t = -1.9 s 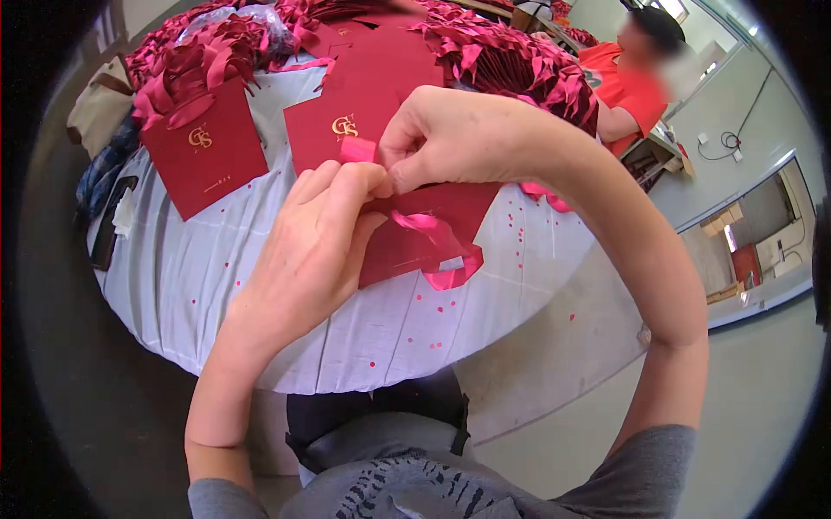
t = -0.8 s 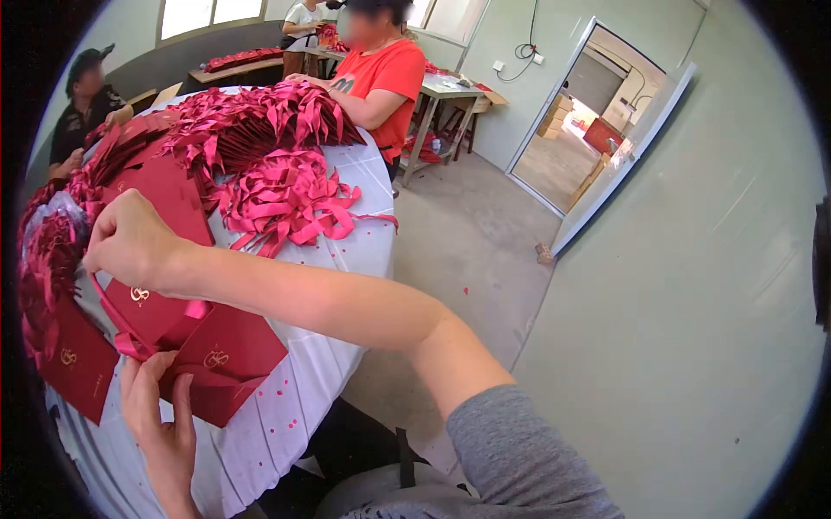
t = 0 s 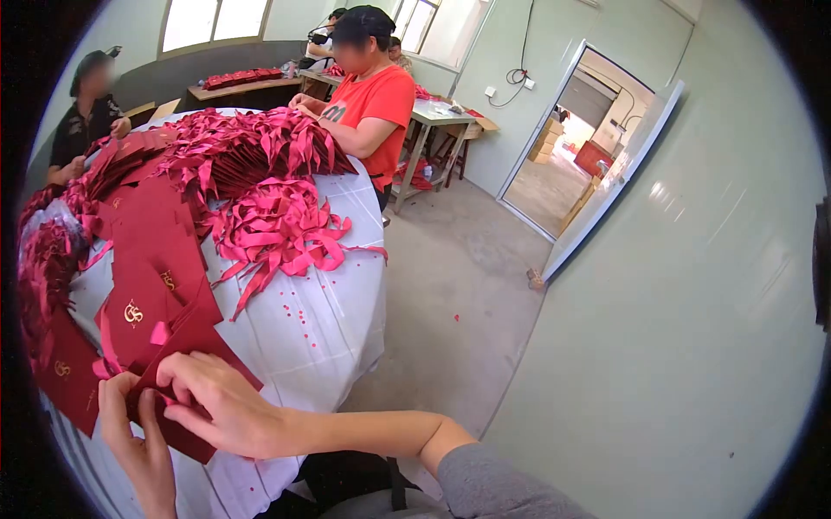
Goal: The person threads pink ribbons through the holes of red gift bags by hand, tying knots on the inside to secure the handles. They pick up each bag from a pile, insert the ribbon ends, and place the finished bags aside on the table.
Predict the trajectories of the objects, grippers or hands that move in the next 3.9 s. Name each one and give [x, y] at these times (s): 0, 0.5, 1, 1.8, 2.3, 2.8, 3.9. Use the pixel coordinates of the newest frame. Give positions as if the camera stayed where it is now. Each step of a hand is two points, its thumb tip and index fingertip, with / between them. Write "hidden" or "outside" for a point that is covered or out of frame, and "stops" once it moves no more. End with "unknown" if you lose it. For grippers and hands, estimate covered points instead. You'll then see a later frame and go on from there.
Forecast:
red gift bag with gold logo: [195, 389] [180, 387] [178, 387] [187, 393] [184, 389] [162, 389] [167, 396]
pink satin ribbon: [162, 396] [179, 402] [205, 398] [211, 390] [209, 428] [201, 397] [167, 395]
left hand: [138, 395]/[132, 384] [129, 400]/[124, 388] [125, 393]/[118, 390] [145, 379]/[145, 368] [149, 375]/[151, 357] [140, 354]/[140, 342] [145, 362]/[150, 346]
right hand: [175, 407]/[172, 386] [230, 413]/[235, 406] [286, 390]/[286, 383] [287, 354]/[279, 346] [231, 363]/[223, 355] [196, 356]/[192, 348] [171, 357]/[173, 354]

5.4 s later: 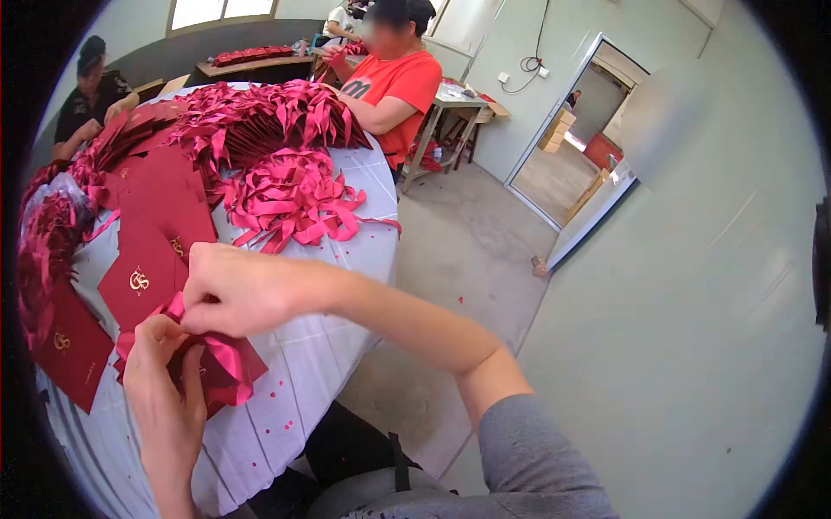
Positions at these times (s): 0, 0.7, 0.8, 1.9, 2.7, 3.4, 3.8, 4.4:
red gift bag with gold logo: [208, 363] [211, 367] [210, 366] [202, 362] [213, 369] [212, 369] [210, 371] [192, 376]
pink satin ribbon: [223, 353] [215, 356] [212, 355] [179, 303] [167, 304] [182, 285] [174, 276] [189, 281]
left hand: [186, 351]/[171, 327] [182, 346]/[173, 332] [180, 345]/[171, 330] [193, 348]/[178, 332] [185, 348]/[174, 334] [180, 350]/[158, 297] [184, 349]/[160, 302] [200, 347]/[187, 331]
right hand: [195, 318]/[209, 314] [188, 318]/[195, 320] [184, 315]/[191, 318] [190, 265]/[212, 263] [185, 310]/[193, 308] [186, 306]/[187, 292] [175, 291]/[175, 287] [186, 234]/[181, 227]

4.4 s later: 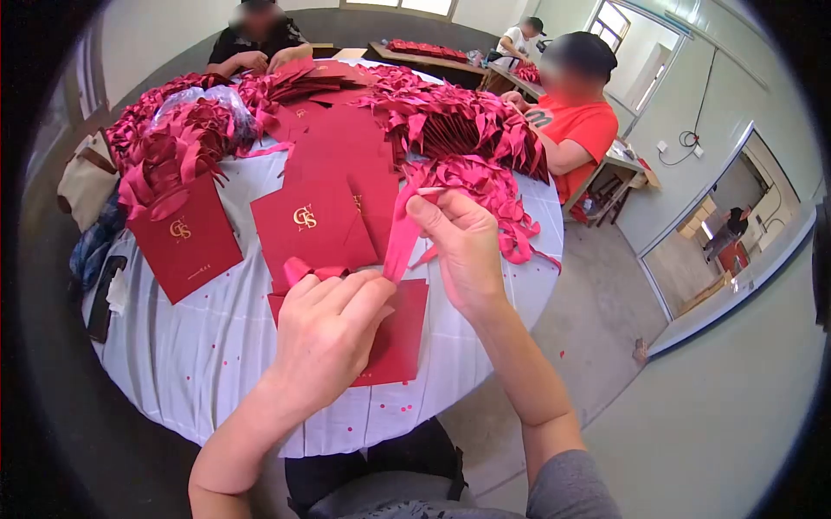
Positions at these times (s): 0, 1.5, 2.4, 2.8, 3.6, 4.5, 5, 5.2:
red gift bag with gold logo: [364, 333] [353, 331] [358, 348] [360, 355] [359, 354] [364, 361] [264, 345] [201, 316]
pink satin ribbon: [400, 247] [355, 297] [347, 312] [342, 315] [336, 307] [341, 313] [251, 306] [185, 271]
left hand: [382, 310]/[384, 292] [296, 283]/[288, 284] [290, 213]/[313, 217] [286, 224]/[286, 229] [250, 249]/[261, 250] [304, 285]/[305, 308] [215, 271]/[221, 282] [147, 241]/[165, 245]
right hand: [417, 204]/[411, 195] [392, 231]/[379, 241] [377, 253]/[377, 261] [366, 267]/[373, 271] [372, 263]/[381, 272] [366, 270]/[372, 270] [292, 234]/[288, 238] [209, 200]/[211, 211]

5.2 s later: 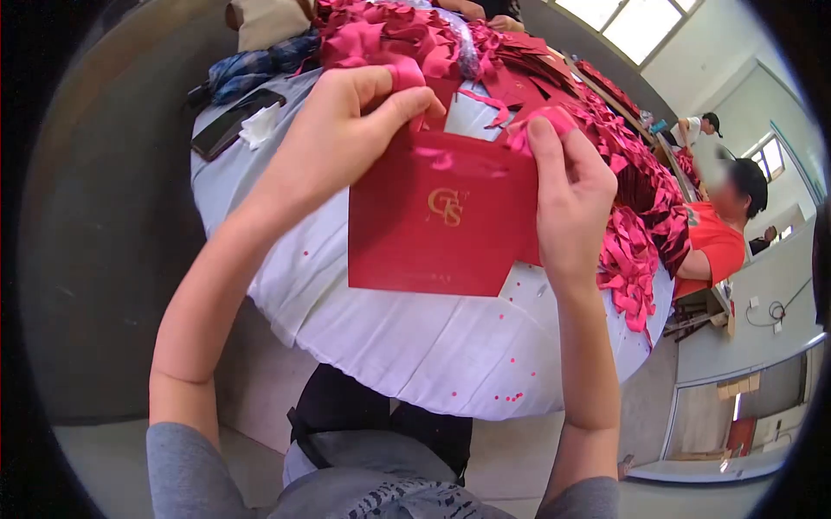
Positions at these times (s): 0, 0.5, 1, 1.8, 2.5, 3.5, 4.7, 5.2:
red gift bag with gold logo: [439, 214] [397, 127] [416, 139] stops
pink satin ribbon: [448, 158] [404, 86] [419, 98] stops
red gift bag with gold logo: [519, 203] [519, 203] [519, 203] [523, 222] [543, 240] [536, 239] [533, 254] [537, 258]
pink satin ribbon: hidden hidden hidden hidden hidden [605, 270] [561, 232] [544, 239]
left hand: [429, 97]/[430, 116] [375, 46]/[365, 56] [363, 128]/[382, 88] [497, 187]/[517, 149] [525, 207]/[554, 190] [525, 199]/[528, 189] [517, 198]/[523, 199] [518, 203]/[524, 205]
right hand: [541, 124]/[519, 130] [460, 70]/[466, 75] [494, 137]/[506, 121] [551, 223]/[568, 208] [585, 225]/[593, 217] [616, 268]/[616, 259] [559, 220]/[546, 229] [540, 232]/[543, 242]

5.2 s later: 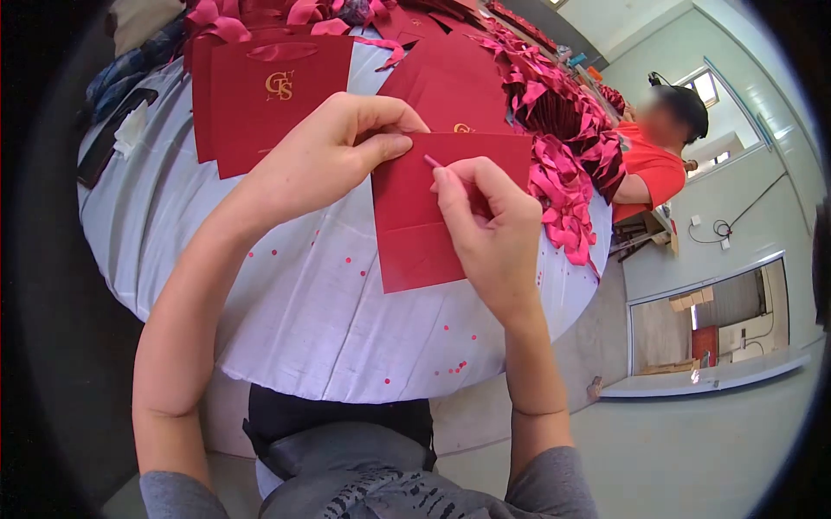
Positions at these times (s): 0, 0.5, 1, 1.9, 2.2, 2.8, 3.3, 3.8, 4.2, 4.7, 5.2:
red gift bag with gold logo: [444, 208] [456, 204] [458, 202] [464, 202] [473, 210] [507, 202] [486, 210] [498, 219] [493, 220] [486, 216] [494, 210]
pink satin ribbon: [448, 184] [459, 199] [447, 200] [452, 201] [452, 210] [467, 242] [481, 274] [476, 291] [473, 287] [465, 234] [463, 217]
left hand: [407, 145]/[418, 146] [417, 169]/[425, 148] [411, 171]/[423, 148] [411, 179]/[431, 153] [412, 186]/[438, 163] [424, 182]/[468, 163] [446, 197]/[475, 170] [450, 202]/[478, 182] [455, 210]/[480, 184] [451, 204]/[468, 182] [451, 206]/[469, 184]
right hand: [441, 176]/[448, 188] [440, 183]/[456, 201] [436, 182]/[451, 197] [440, 186]/[455, 197] [434, 187]/[449, 188] [459, 196]/[476, 179] [493, 195]/[496, 186] [481, 180]/[475, 179] [485, 178]/[472, 180] [476, 104]/[469, 116] [450, 30]/[438, 48]

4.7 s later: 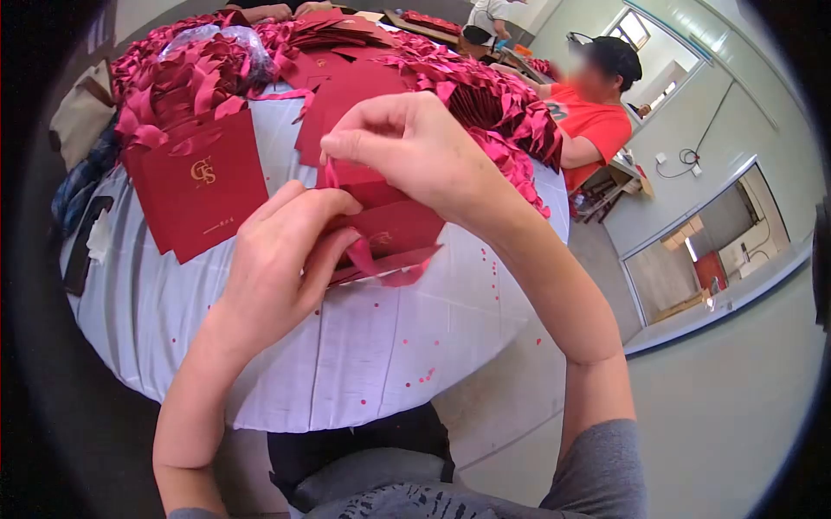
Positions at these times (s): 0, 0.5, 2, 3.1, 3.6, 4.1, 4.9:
red gift bag with gold logo: [377, 236] [382, 228] [364, 215] [379, 221] [340, 224] [341, 237] [377, 224]
pink satin ribbon: [364, 257] [359, 243] [387, 188] [441, 218] [375, 274] [365, 282] [383, 290]
left hand: [345, 235]/[347, 213] [346, 237]/[348, 215] [321, 182]/[312, 185] [369, 185]/[384, 166] [352, 169]/[352, 162] [349, 172]/[353, 171] [367, 201]/[377, 180]
right hand: [333, 144]/[338, 154] [294, 89]/[294, 107] [467, 179]/[465, 175] [528, 151]/[513, 138] [393, 191]/[393, 196] [381, 199]/[386, 202] [394, 210]/[401, 214]

